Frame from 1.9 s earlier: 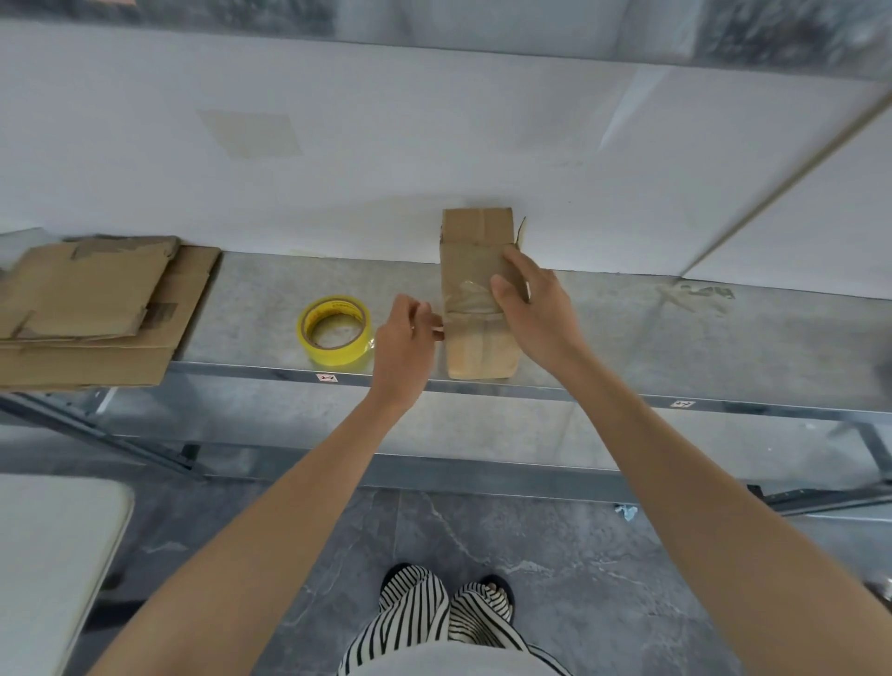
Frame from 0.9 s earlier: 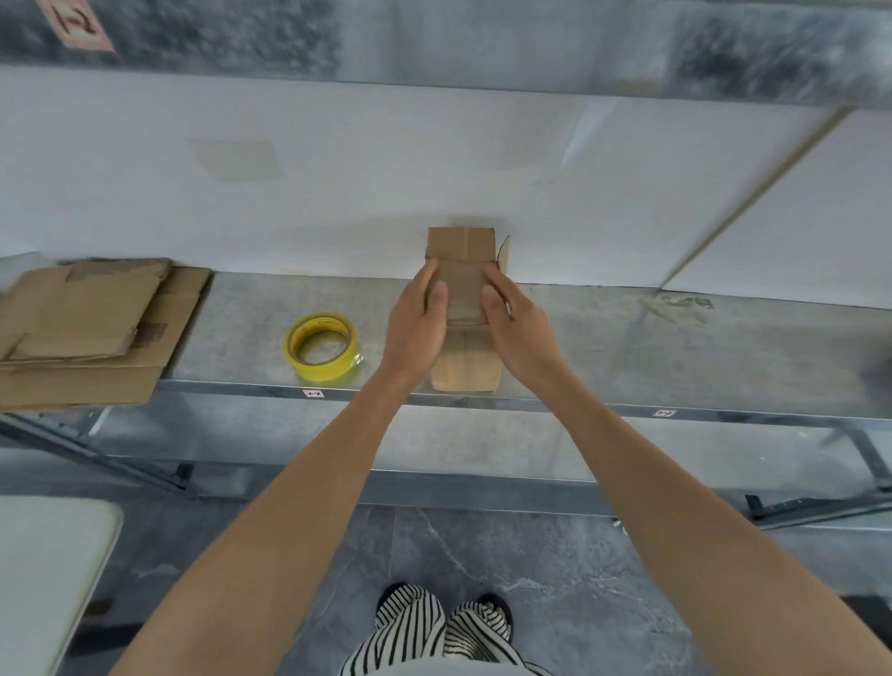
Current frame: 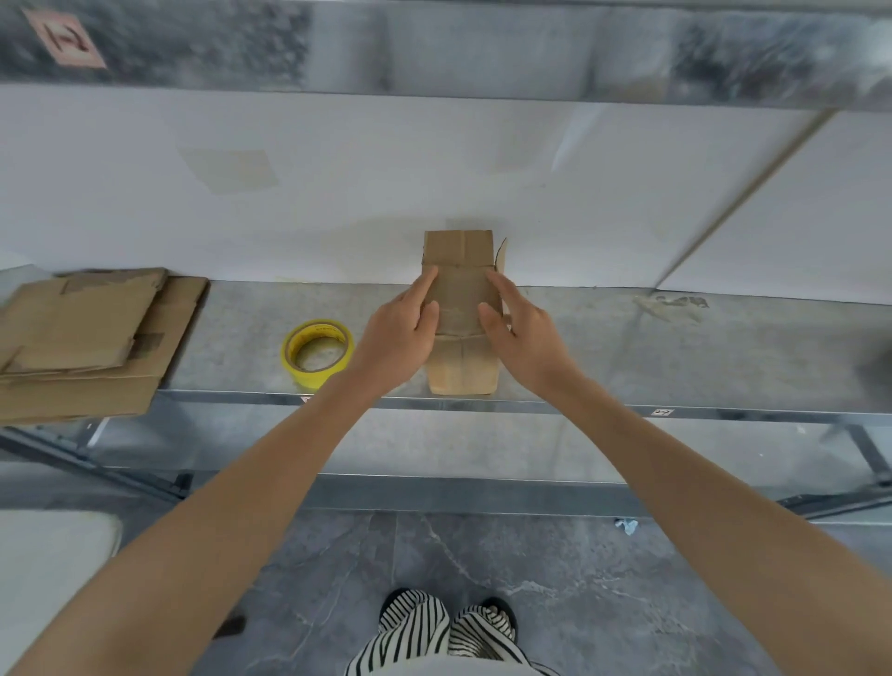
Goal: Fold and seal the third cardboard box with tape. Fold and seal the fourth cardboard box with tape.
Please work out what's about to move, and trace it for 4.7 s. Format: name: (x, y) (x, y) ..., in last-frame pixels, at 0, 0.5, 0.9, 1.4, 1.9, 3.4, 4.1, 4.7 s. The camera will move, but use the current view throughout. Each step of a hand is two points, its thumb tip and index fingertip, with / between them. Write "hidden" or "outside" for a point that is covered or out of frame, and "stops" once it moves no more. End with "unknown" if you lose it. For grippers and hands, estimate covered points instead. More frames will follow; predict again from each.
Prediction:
small narrow cardboard box: (461, 309) (453, 324) (454, 346) (449, 347) (532, 305) outside outside outside
left hand: (432, 298)/(434, 258) (417, 354)/(401, 273) (404, 324)/(396, 281) (385, 334)/(391, 305) (448, 295)/(453, 269) outside outside (773, 305)/(750, 279)
right hand: (477, 304)/(484, 270) (469, 328)/(513, 272) (497, 336)/(498, 285) (512, 361)/(507, 310) (596, 342)/(599, 283) outside outside outside

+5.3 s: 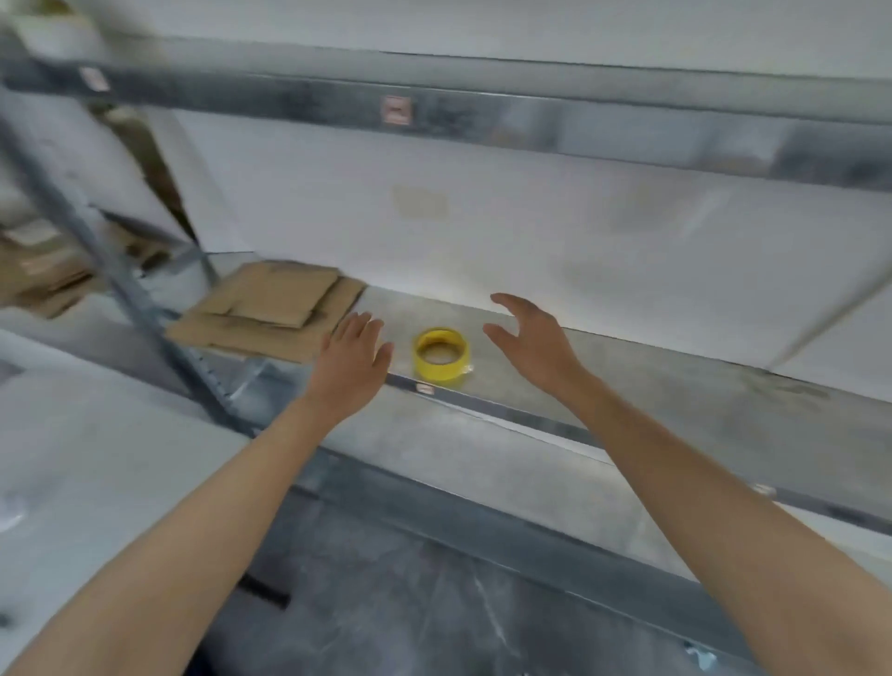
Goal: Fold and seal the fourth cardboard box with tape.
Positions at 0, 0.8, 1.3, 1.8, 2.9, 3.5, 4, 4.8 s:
cardboard box with torn flap and white label: (272, 293) (251, 276) (248, 275) (327, 263) (570, 327) (553, 324) (537, 325) (526, 334)
left hand: (383, 342)/(377, 320) (182, 319)/(177, 313) (175, 304)/(175, 300) (267, 295)/(272, 287) (541, 344)/(520, 292) (518, 321)/(511, 294) (499, 311)/(508, 313) (499, 306)/(511, 301)
right hand: (487, 323)/(492, 294) (291, 297)/(306, 280) (305, 290)/(304, 267) (388, 295)/(390, 257) (596, 349)/(618, 309) (577, 327)/(611, 300) (580, 319)/(575, 325) (531, 319)/(533, 302)

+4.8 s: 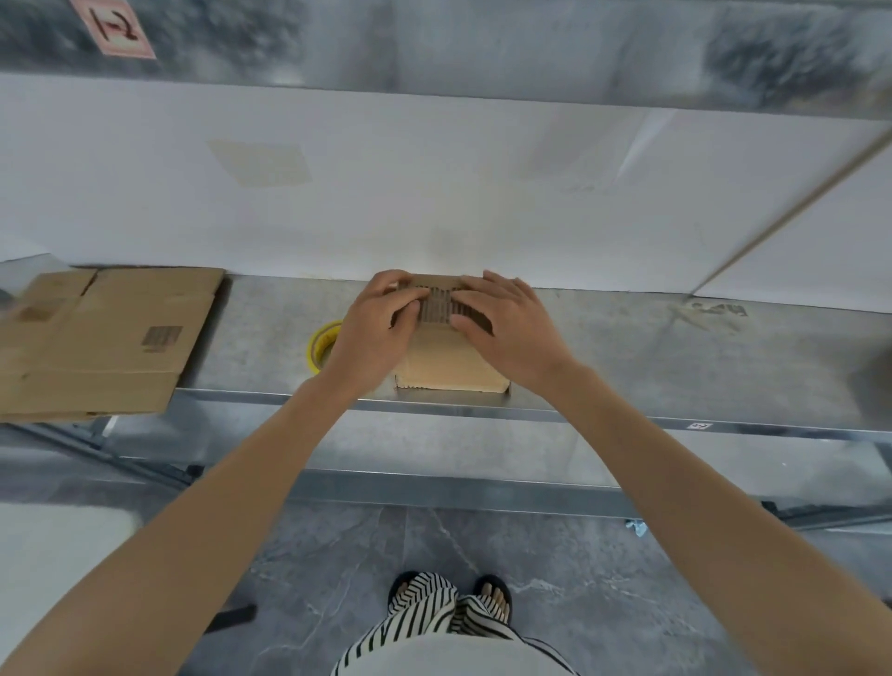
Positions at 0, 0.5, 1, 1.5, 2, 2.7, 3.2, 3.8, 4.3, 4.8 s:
yellow tape roll: (329, 348) (344, 355) (388, 293) (411, 286) (386, 277) (421, 282) (440, 281) (444, 281) (443, 282) (449, 287)
left hand: (409, 297)/(423, 286) (349, 376)/(348, 370) (406, 310)/(402, 289) (428, 293)/(431, 280) (417, 270)/(402, 280) (438, 251)/(384, 290) (476, 240)/(426, 266) (437, 256)/(403, 291) (449, 257)/(412, 286) (455, 270)/(415, 293)
right hand: (452, 312)/(450, 283) (462, 310)/(448, 282) (466, 316)/(434, 279) (446, 289)/(447, 285) (470, 278)/(468, 277) (510, 285)/(503, 281) (507, 285)/(522, 297) (523, 281)/(541, 293) (535, 304)/(551, 313) (507, 309)/(518, 320)

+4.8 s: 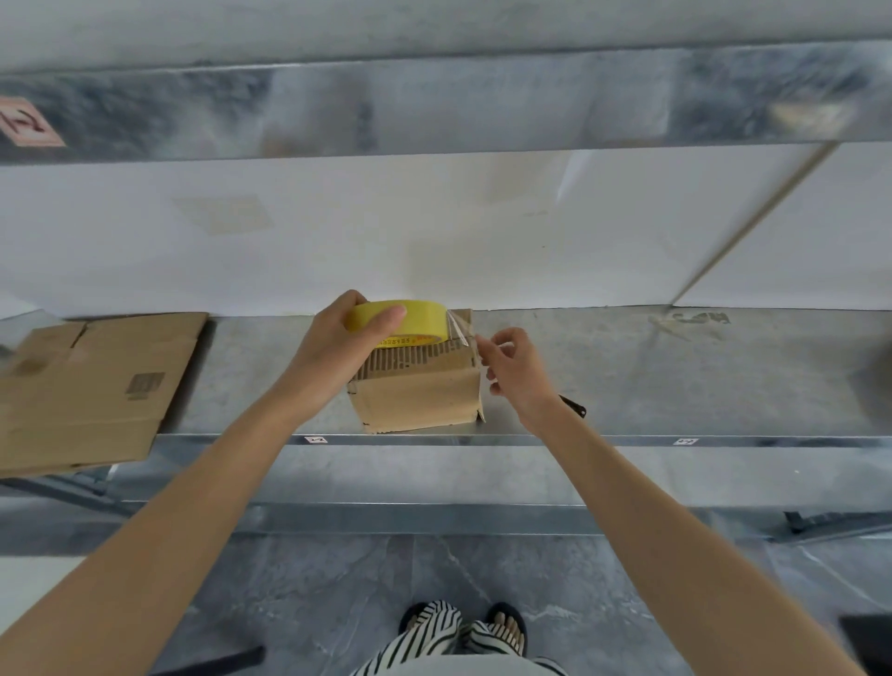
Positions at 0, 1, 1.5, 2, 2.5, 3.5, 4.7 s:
cardboard box with torn flap and white label: (417, 376) (408, 370) (406, 369) (402, 369) (411, 361) (444, 377) (460, 377)
yellow tape roll: (399, 323) (336, 310) (291, 346) (314, 368) (334, 389) (445, 457) (475, 471)
black thread snips: (570, 406) (570, 406) (570, 406) (570, 406) (570, 406) hidden (551, 385)
left hand: (400, 308)/(369, 331) (356, 270)/(328, 299) (327, 300)/(288, 326) (345, 329)/(315, 352) (343, 348)/(328, 376) (447, 422)/(449, 408) (466, 436)/(474, 422)
right hand: (474, 336)/(487, 346) (406, 379)/(427, 290) (410, 375)/(425, 299) (413, 371)/(424, 297) (378, 416)/(403, 355) (485, 393)/(438, 359) (558, 388)/(566, 390)

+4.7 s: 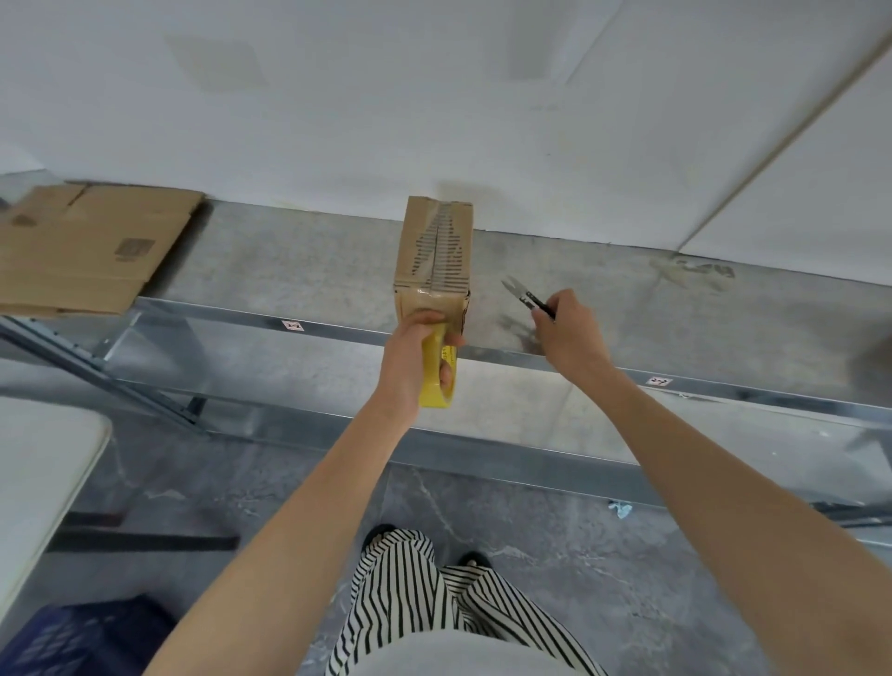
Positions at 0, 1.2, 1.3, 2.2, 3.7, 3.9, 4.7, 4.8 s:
yellow tape roll: (438, 367) (435, 369) (435, 369) (435, 368) (385, 372) (381, 373) (329, 298) (334, 298)
black thread snips: (531, 300) (490, 320) (490, 319) (516, 317) stops
left hand: (434, 332)/(445, 319) (432, 335)/(441, 327) (432, 335)/(441, 327) (430, 329)/(438, 323) (405, 342)/(415, 330) (398, 340)/(410, 329) (356, 269)/(317, 304) (348, 276)/(316, 307)
right hand: (538, 307)/(546, 312) (478, 315)/(488, 341) (472, 314)/(483, 339) (505, 323)/(506, 328) (396, 314)/(399, 315) (398, 319)/(404, 320) (452, 235)/(453, 238) (462, 244)/(463, 247)

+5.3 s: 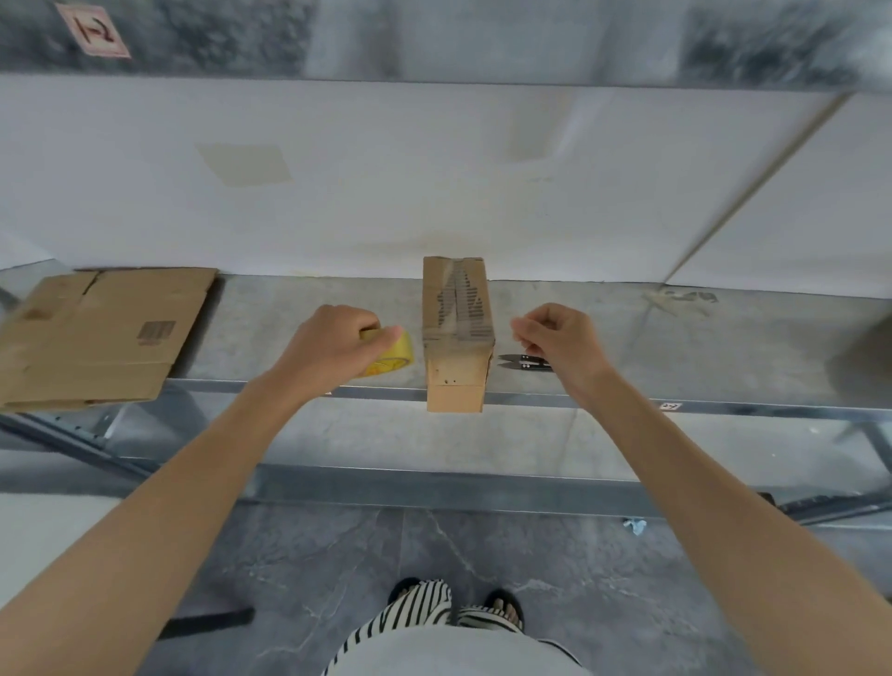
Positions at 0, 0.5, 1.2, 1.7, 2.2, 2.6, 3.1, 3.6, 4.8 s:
cardboard box with torn flap and white label: (457, 332) (457, 332) (454, 324) (410, 330) (416, 314) (419, 310) stops
yellow tape roll: (381, 351) (387, 343) (403, 356) (404, 388) (447, 375) (446, 379) (442, 396) (450, 394) (454, 403)
black thread snips: (527, 362) (527, 362) (527, 362) (527, 362) (527, 362) (527, 362) (527, 362) (527, 356) (491, 349)
left hand: (396, 323)/(363, 354) (405, 321)/(374, 347) (414, 336)/(398, 363) (412, 368)/(415, 379) (456, 349)/(453, 349) (452, 351)/(448, 351) (453, 355)/(462, 356) (455, 354)/(462, 354) (456, 366)/(466, 364)
right hand: (512, 322)/(518, 332) (507, 335)/(511, 344) (475, 314)/(477, 299) (443, 306)/(431, 287) (429, 326)/(435, 274) (435, 325)/(432, 277) (437, 326)/(438, 265) (517, 363)/(539, 353) (493, 345)/(487, 360)

